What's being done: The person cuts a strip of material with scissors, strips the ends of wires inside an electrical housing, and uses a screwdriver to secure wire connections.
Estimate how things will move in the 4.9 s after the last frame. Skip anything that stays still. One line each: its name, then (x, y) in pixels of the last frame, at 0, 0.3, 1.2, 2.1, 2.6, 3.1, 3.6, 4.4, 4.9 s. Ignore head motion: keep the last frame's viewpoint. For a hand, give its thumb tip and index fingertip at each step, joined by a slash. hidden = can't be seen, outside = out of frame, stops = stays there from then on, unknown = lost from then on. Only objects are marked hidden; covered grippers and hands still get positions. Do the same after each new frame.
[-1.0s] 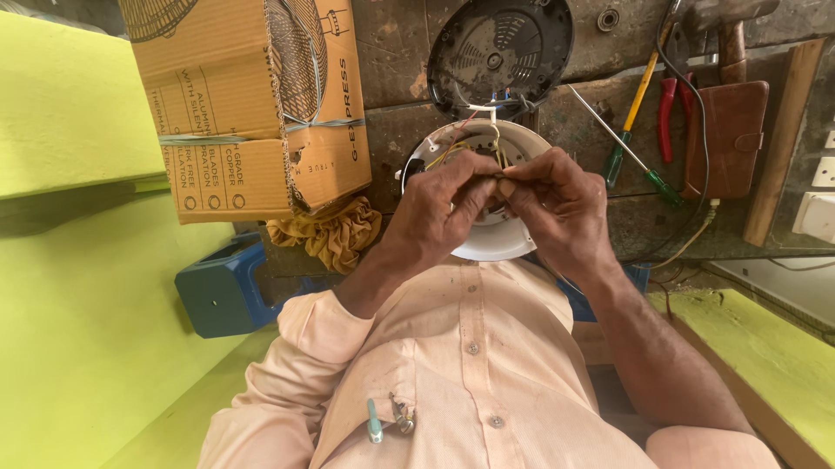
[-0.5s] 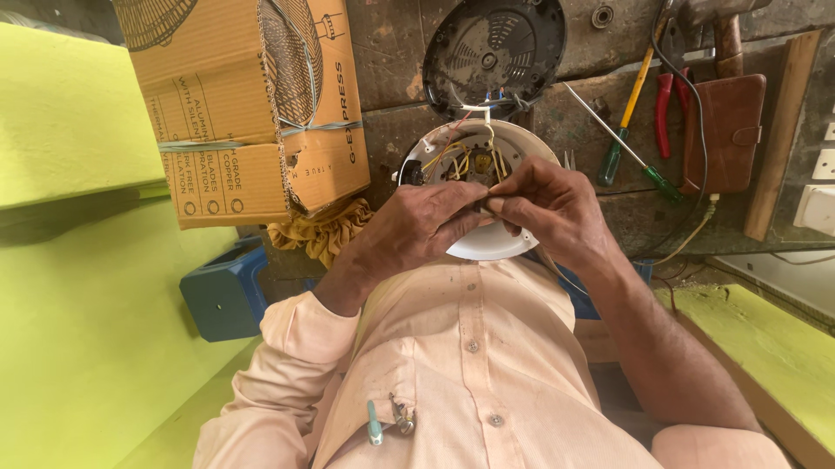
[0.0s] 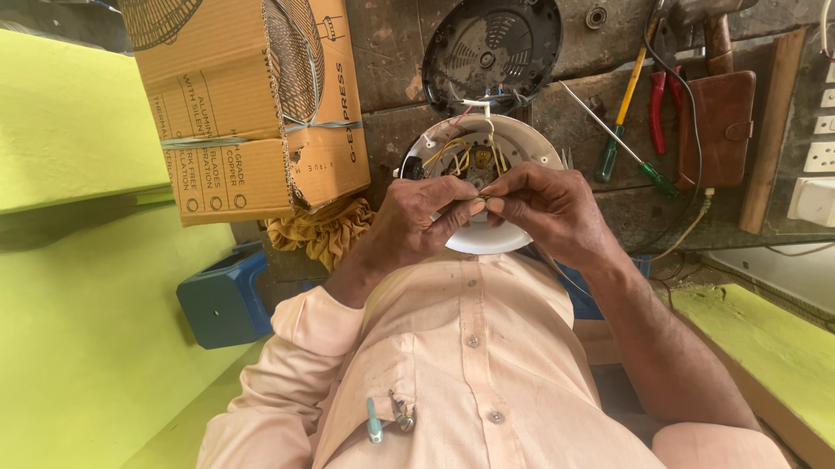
thin black wire: (481, 195) (481, 200) (483, 219) (484, 221) hidden hidden hidden (506, 202) (506, 202)
left hand: (482, 210)/(475, 199) (478, 218)/(477, 204) (479, 233)/(477, 221) (476, 259)/(472, 242) (459, 250)/(476, 232) (470, 256)/(489, 226) (475, 258)/(476, 233) (443, 246)/(445, 243) (445, 256)/(453, 241)
right hand: (493, 209)/(487, 197) (494, 215)/(488, 201) (495, 227)/(491, 217) (513, 208)/(509, 216) (508, 204)/(510, 203) (498, 211)/(511, 205) (506, 202)/(493, 206) (539, 184)/(519, 183) (611, 219)/(599, 210)

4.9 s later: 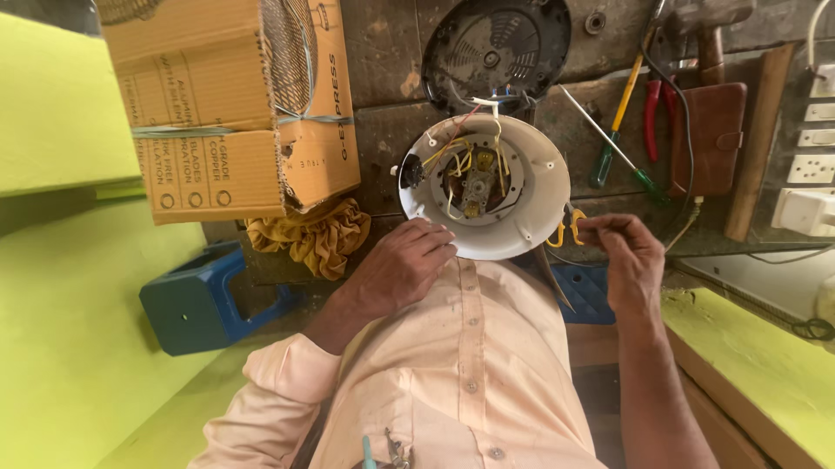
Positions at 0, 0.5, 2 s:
left hand: (442, 265)/(450, 250) (433, 225)/(392, 178) (425, 215)/(392, 165)
right hand: (607, 231)/(596, 222) (580, 211)/(574, 187) (553, 217)/(567, 172)

